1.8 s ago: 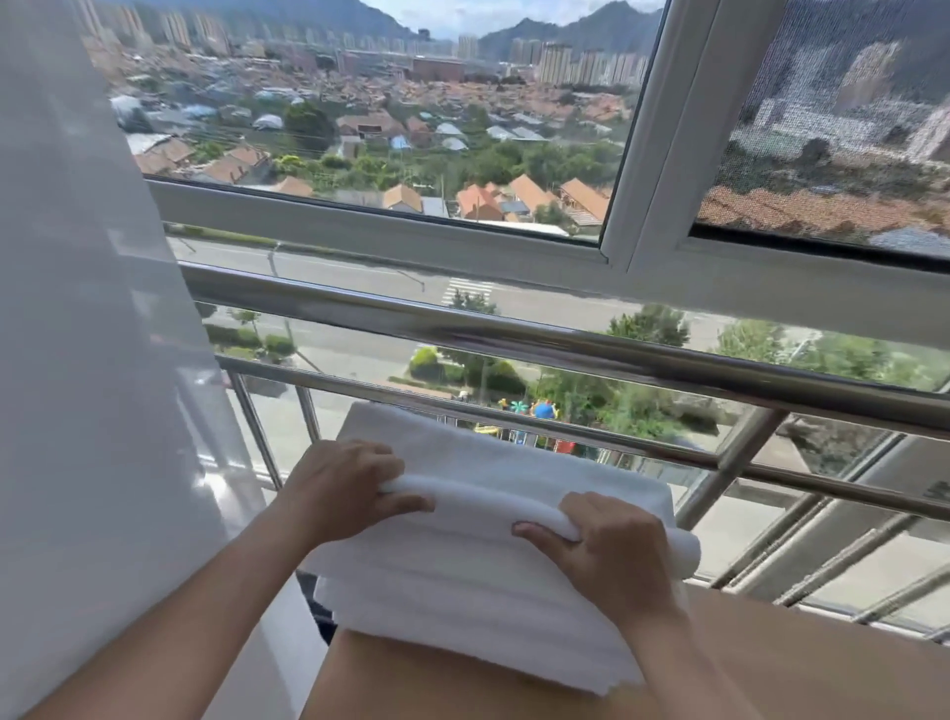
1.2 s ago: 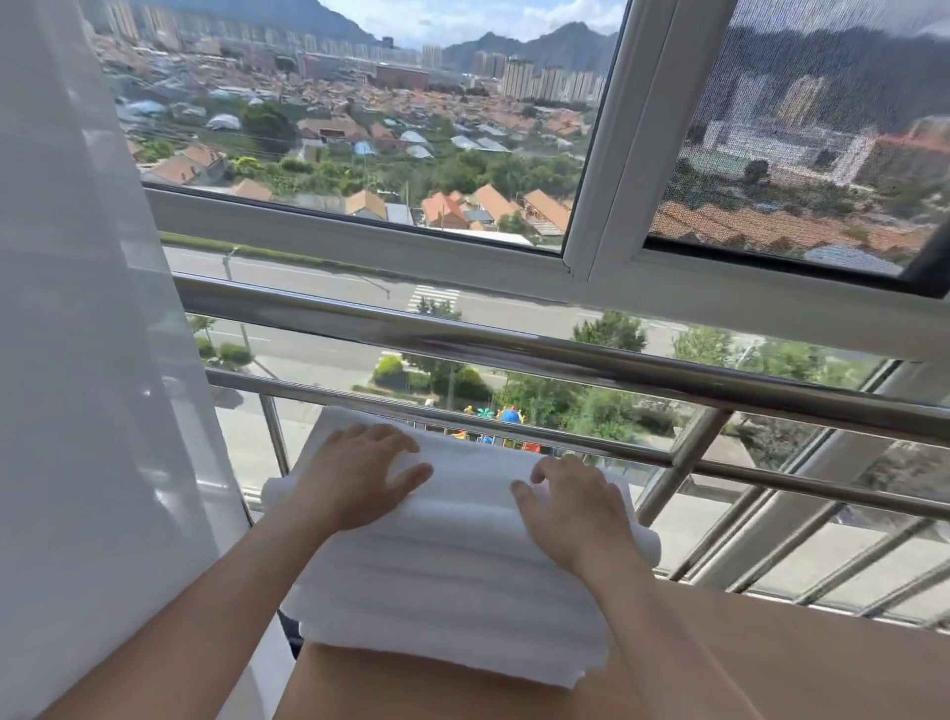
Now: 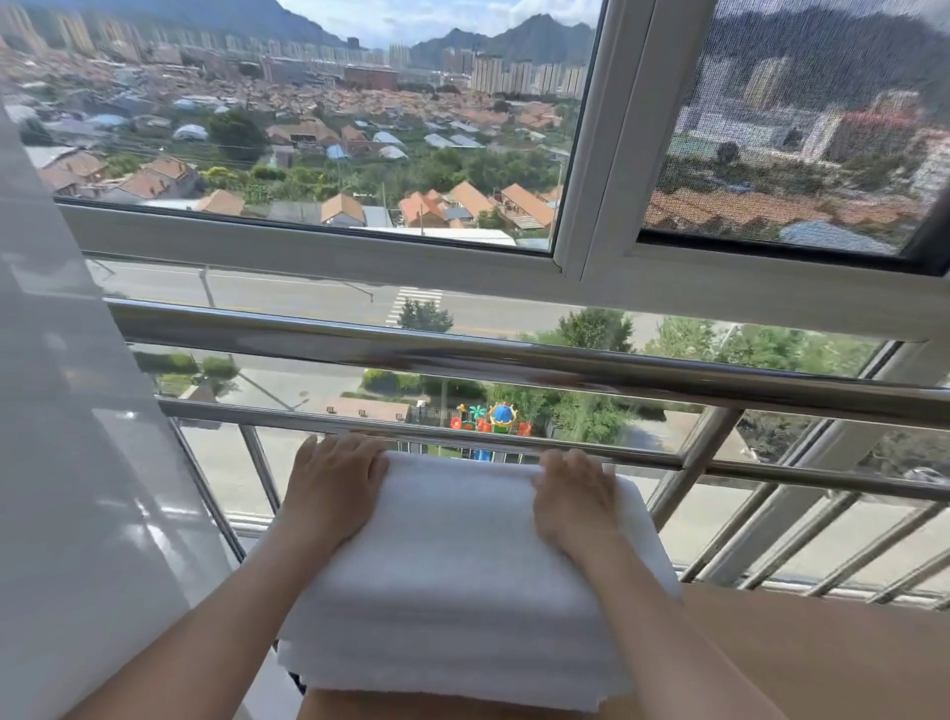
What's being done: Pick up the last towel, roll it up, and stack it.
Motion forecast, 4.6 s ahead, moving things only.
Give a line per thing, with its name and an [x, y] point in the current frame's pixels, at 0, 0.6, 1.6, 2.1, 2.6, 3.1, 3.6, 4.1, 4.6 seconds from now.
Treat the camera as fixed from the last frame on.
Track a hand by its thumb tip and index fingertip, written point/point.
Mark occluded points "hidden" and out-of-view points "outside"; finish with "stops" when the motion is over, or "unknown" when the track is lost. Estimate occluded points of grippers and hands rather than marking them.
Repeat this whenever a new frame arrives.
plain white towel: [460, 531] [454, 511] stops
left hand: [379, 450]/[383, 445] [449, 508]/[441, 465] [393, 524]/[371, 471] [568, 638]/[537, 551] outside outside outside outside outside
right hand: [542, 470]/[544, 458] [466, 499]/[475, 471] [556, 527]/[572, 493] [689, 638]/[685, 577] outside outside outside outside outside

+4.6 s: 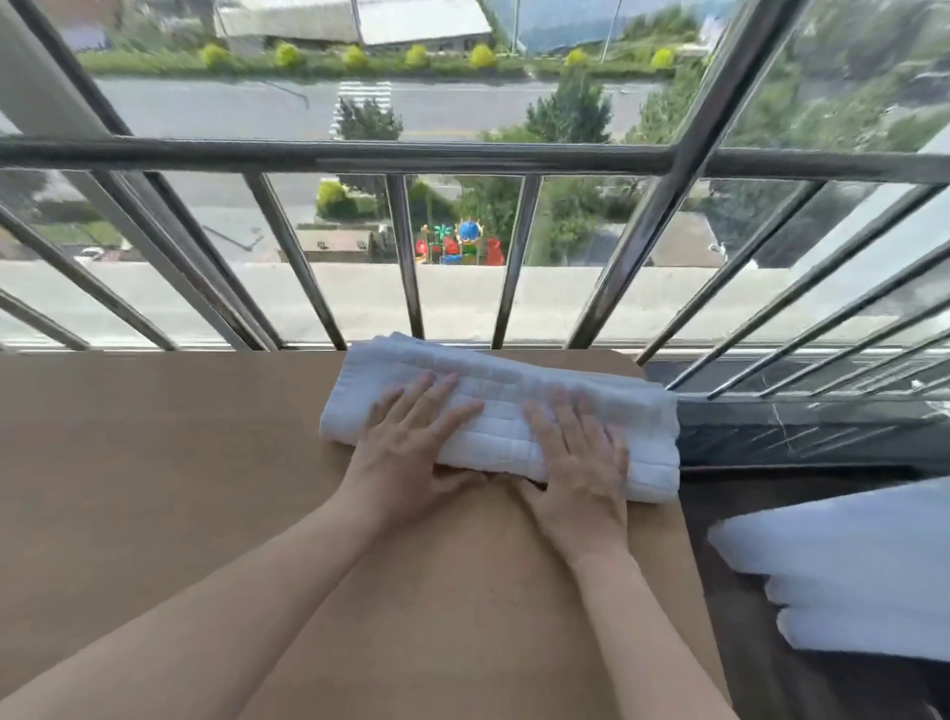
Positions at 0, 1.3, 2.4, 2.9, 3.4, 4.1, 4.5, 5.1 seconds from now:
white grid-textured towel: [502, 417] [121, 536] hidden hidden outside outside outside outside
left hand: [482, 474]/[474, 403] outside unknown
right hand: [507, 475]/[533, 406] outside/[113, 603] unknown

